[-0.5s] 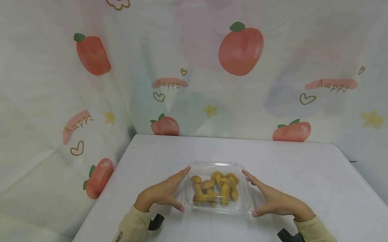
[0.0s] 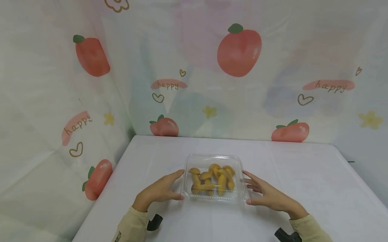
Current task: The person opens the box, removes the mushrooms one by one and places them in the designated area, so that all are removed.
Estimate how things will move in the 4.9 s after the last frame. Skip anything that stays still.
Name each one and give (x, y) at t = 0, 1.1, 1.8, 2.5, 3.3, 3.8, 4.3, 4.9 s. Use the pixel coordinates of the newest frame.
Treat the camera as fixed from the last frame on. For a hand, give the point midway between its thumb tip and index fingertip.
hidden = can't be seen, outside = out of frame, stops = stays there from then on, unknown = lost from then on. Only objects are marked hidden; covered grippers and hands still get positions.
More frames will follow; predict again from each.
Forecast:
left hand: (191, 183) (193, 185) (192, 188) (192, 191) (192, 189) (191, 188) (189, 189) (188, 190)
right hand: (251, 184) (248, 187) (250, 190) (250, 194) (247, 192) stops

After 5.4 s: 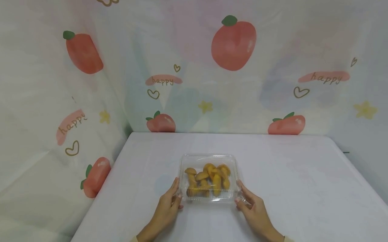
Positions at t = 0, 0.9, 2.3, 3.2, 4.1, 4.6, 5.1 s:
left hand: (187, 186) (189, 188) (187, 162) (188, 149) (189, 148) (191, 151) (191, 152)
right hand: (243, 188) (249, 189) (251, 162) (245, 150) (240, 150) stops

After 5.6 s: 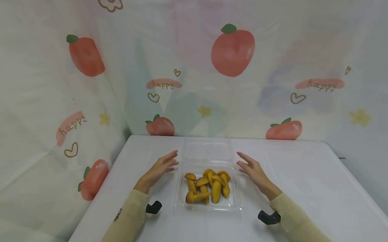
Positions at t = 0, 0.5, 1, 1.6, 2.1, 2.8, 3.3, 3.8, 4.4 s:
left hand: (183, 155) (185, 160) (187, 168) (189, 174) (189, 178) (188, 181) stops
right hand: (244, 156) (247, 156) (240, 160) (235, 168) (231, 176) (225, 179) (227, 180) (226, 182) (225, 178)

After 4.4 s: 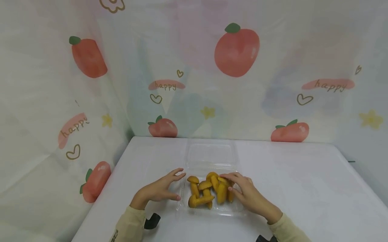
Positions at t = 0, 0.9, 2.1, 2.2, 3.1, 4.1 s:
yellow mushroom: (222, 190) (224, 184) (235, 176) (236, 175) (246, 173) (257, 167)
right hand: (229, 182) (231, 177) (238, 173) (238, 172) (248, 166) (261, 162)

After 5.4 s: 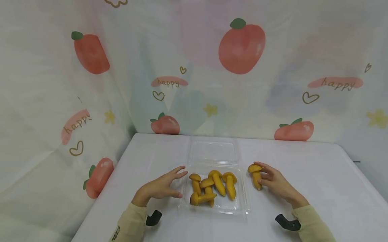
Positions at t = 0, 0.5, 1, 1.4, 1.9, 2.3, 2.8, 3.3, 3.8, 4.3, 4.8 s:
right hand: (261, 171) (260, 171) (262, 172) (267, 169) (264, 166) (257, 167) (248, 170) (239, 175) (223, 188) (216, 194) (215, 197)

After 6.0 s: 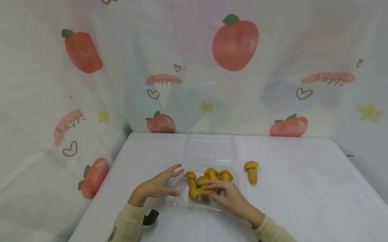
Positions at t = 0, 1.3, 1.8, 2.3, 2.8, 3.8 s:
yellow mushroom with brown-tipped cap: (201, 192) (224, 171) (227, 169) (236, 160) (242, 161) (247, 156)
right hand: (214, 192) (236, 169) (241, 171) (245, 166) (247, 162) (255, 152)

